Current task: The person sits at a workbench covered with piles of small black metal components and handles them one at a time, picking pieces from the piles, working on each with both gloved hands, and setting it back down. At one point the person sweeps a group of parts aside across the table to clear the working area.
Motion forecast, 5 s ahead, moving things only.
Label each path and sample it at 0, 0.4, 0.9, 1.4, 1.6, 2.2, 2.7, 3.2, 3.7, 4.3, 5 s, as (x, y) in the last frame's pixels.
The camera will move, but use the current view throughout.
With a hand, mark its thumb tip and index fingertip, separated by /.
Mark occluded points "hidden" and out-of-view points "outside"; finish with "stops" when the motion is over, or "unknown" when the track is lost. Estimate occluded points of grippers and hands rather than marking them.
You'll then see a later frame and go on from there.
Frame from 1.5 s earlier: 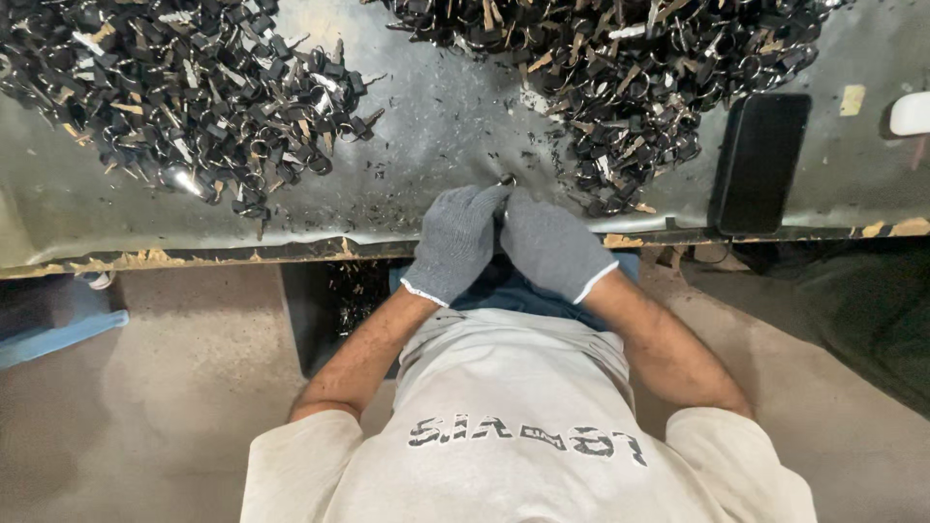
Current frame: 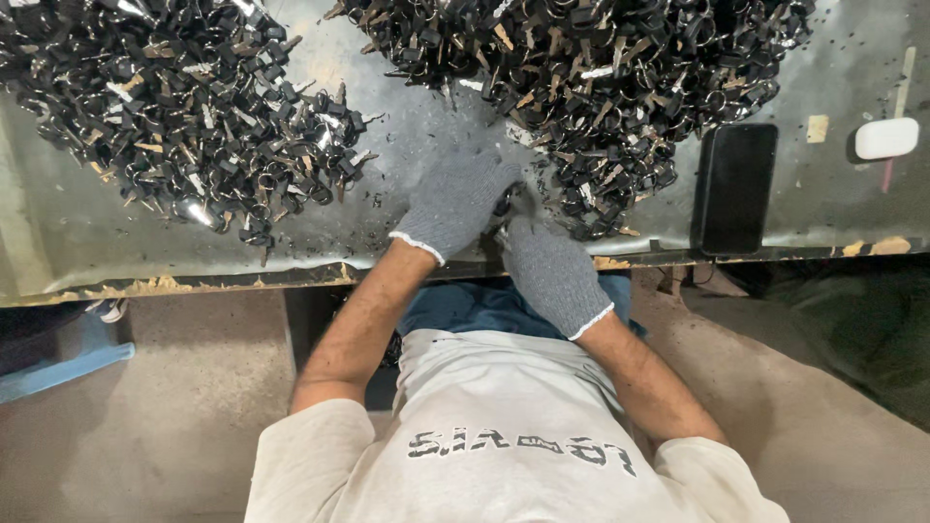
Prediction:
black-headed keys on a ring: (504, 200) (480, 181) (504, 194) (494, 189) (495, 181) (506, 199) (506, 200) (502, 194) (508, 191) (501, 191) (497, 191)
small metal trimming tool: (503, 232) (520, 218) (509, 214) hidden hidden hidden (521, 209) (537, 218) (512, 212) (511, 209) hidden
left hand: (495, 194)/(517, 170) (485, 212)/(482, 191) (479, 223)/(479, 206) (473, 224)/(485, 181) (476, 223)/(493, 195) (482, 231)/(478, 234) (497, 243)/(481, 234) (485, 212)/(484, 191) (481, 225)/(486, 196) (485, 219)/(482, 196) (485, 221)/(494, 200)
right hand: (509, 253)/(521, 235) (520, 235)/(535, 200) (511, 233)/(525, 219) (508, 227)/(521, 214) (504, 230)/(516, 181) (515, 228)/(528, 203) (513, 228)/(529, 197) (531, 233)/(553, 218) (514, 222)/(531, 212) (518, 226)/(532, 205) (519, 229)/(527, 211)

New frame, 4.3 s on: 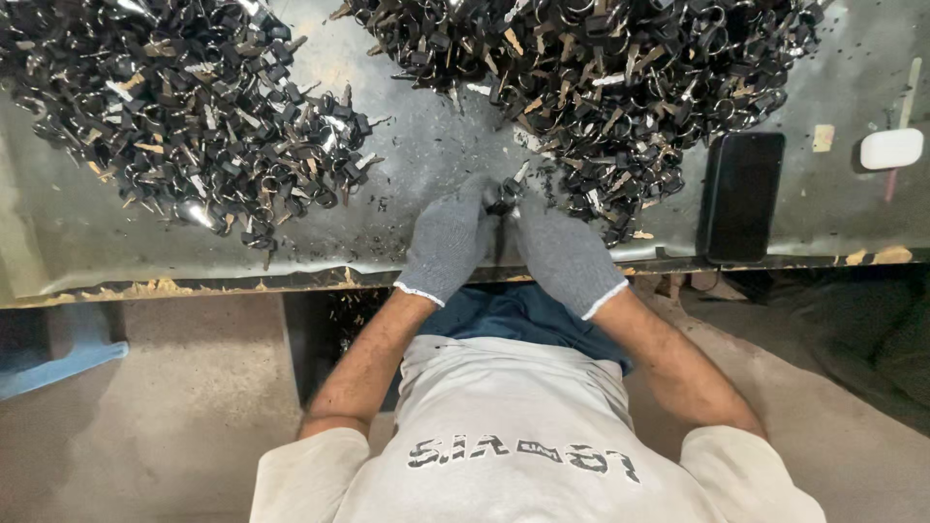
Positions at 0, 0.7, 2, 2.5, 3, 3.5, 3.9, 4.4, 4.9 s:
black-headed keys on a ring: (506, 195) (501, 194) (510, 206) (371, 164) stops
black-headed keys on a ring: hidden hidden hidden (479, 91) (505, 193) (500, 194) (500, 191) (507, 195) (508, 187)
left hand: (489, 223)/(486, 199) (488, 224)/(498, 203) (490, 231)/(496, 206) (518, 115)/(497, 94) (490, 218)/(488, 203) (485, 223)/(486, 206) (489, 229)/(485, 201) (491, 208)/(482, 176) (489, 214)/(490, 202)
right hand: (522, 230)/(535, 209) (522, 232)/(530, 215) (529, 226)/(540, 193) (513, 232)/(531, 214) (513, 238)/(525, 188) (526, 220)/(529, 207) (517, 227)/(527, 183) (516, 231)/(534, 216) (522, 224)/(530, 212)

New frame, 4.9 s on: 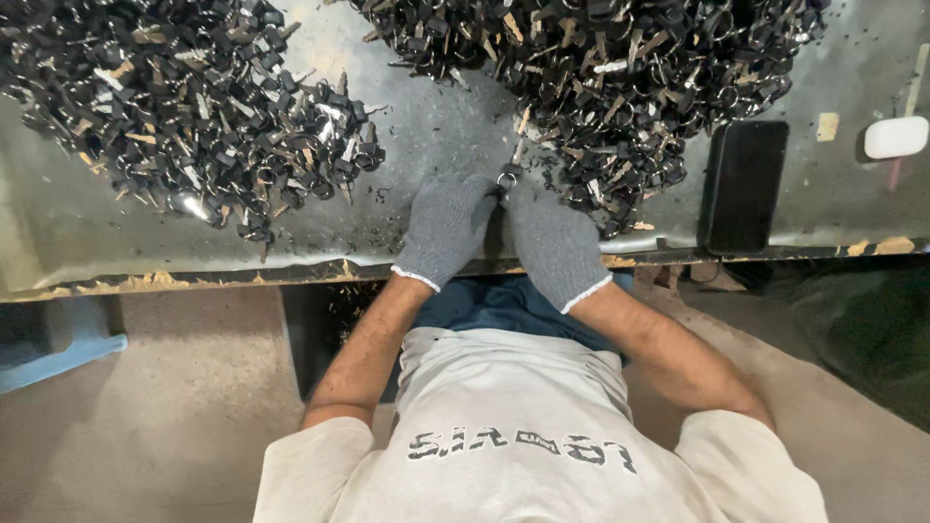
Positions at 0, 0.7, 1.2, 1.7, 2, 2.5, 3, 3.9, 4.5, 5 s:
black-headed keys on a ring: (507, 177) (507, 183) (500, 186) (501, 173) (505, 170) (508, 190) (495, 192) (504, 170) (502, 198) (512, 200)
small metal trimming tool: (520, 203) (511, 197) (511, 196) (511, 194) (499, 200) (502, 215) (505, 232) (499, 205) hidden hidden
left hand: (488, 204)/(490, 192) (483, 205)/(487, 187) (482, 203)/(488, 184) (482, 202)/(477, 165) (481, 209)/(483, 174) (486, 216)/(479, 212) (473, 204)/(479, 168) (480, 214)/(488, 171) (487, 218)/(481, 221) (493, 227)/(485, 223)
right hand: (521, 215)/(529, 203) (513, 213)/(531, 201) (521, 202)/(528, 191) (512, 205)/(529, 186) (495, 221)/(508, 197) (519, 217)/(532, 210) (502, 244)/(508, 195) (496, 224)/(511, 206) (515, 221)/(526, 196) (520, 230)/(534, 221)

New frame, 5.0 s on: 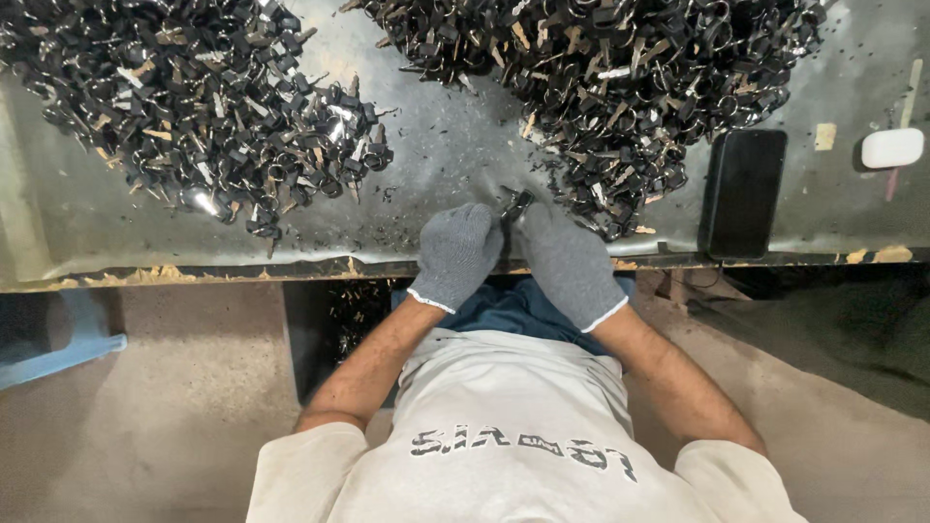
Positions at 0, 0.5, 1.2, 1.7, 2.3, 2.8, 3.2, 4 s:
black-headed keys on a ring: hidden hidden hidden (511, 172) (508, 199) stops
left hand: (496, 231)/(489, 227) (496, 226)/(487, 228) (509, 188)/(513, 174) (495, 178)/(510, 154) (491, 215)/(480, 180) (491, 217)/(490, 213) (485, 224)/(495, 207) (485, 231)/(498, 204)
right hand: (523, 235)/(537, 226) (527, 234)/(533, 209) (519, 243)/(537, 183) (516, 251)/(525, 213) (528, 222)/(543, 205) (524, 223)/(535, 207) (518, 230)/(533, 186) (509, 234)/(521, 228)

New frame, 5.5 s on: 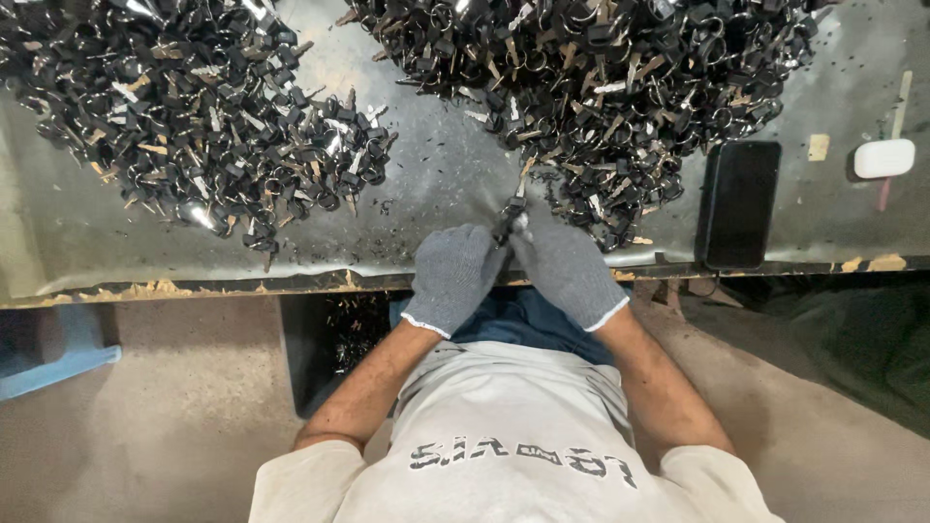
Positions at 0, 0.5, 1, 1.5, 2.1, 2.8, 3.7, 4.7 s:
black-headed keys on a ring: (511, 212) (515, 209) (510, 203) (508, 199) (499, 204) (491, 201) (507, 222) (387, 175)
small metal trimming tool: (520, 222) (533, 232) hidden hidden (506, 217) (498, 226) hidden hidden
left hand: (499, 253)/(485, 247) (505, 223)/(500, 201) (487, 227)/(494, 213) (487, 226)/(490, 218) (487, 226)/(489, 218) (483, 236)/(495, 206) (493, 242)/(482, 246) (487, 229)/(489, 213)
right hand: (515, 244)/(531, 207) (524, 247)/(545, 223) (521, 230)/(528, 220) (520, 225)/(532, 214) (521, 232)/(527, 198) (497, 245)/(508, 223) (523, 237)/(536, 222) (518, 232)/(527, 194)

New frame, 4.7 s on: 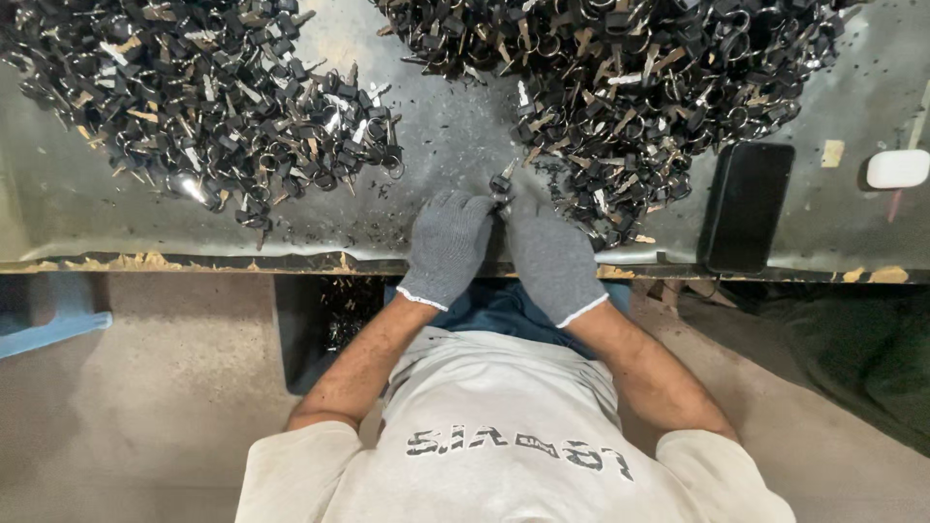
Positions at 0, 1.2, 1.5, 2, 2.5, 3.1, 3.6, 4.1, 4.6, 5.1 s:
black-headed keys on a ring: (501, 186) (520, 199) (509, 194) (502, 189) (513, 198) (512, 194) (505, 192) (509, 197) (513, 208) (345, 197)
small metal trimming tool: hidden (487, 247) (529, 230) (525, 222) (521, 214) (515, 217) (511, 219) (512, 219) stops
left hand: (487, 217)/(490, 201) (510, 205)/(514, 186) (496, 223)/(493, 186) (493, 227)/(497, 207) (494, 221)/(495, 198) (489, 230)/(495, 199) (491, 224)/(490, 209) (484, 233)/(503, 206) (492, 230)/(500, 213) (514, 164)/(519, 143)
right hand: (518, 222)/(530, 183) (490, 266)/(502, 246) (527, 249)/(550, 225) (527, 230)/(531, 206) (524, 231)/(535, 179) (526, 232)/(536, 218) (515, 234)/(534, 188) (516, 243)/(526, 232) (521, 231)/(528, 213) (514, 238)/(530, 211)

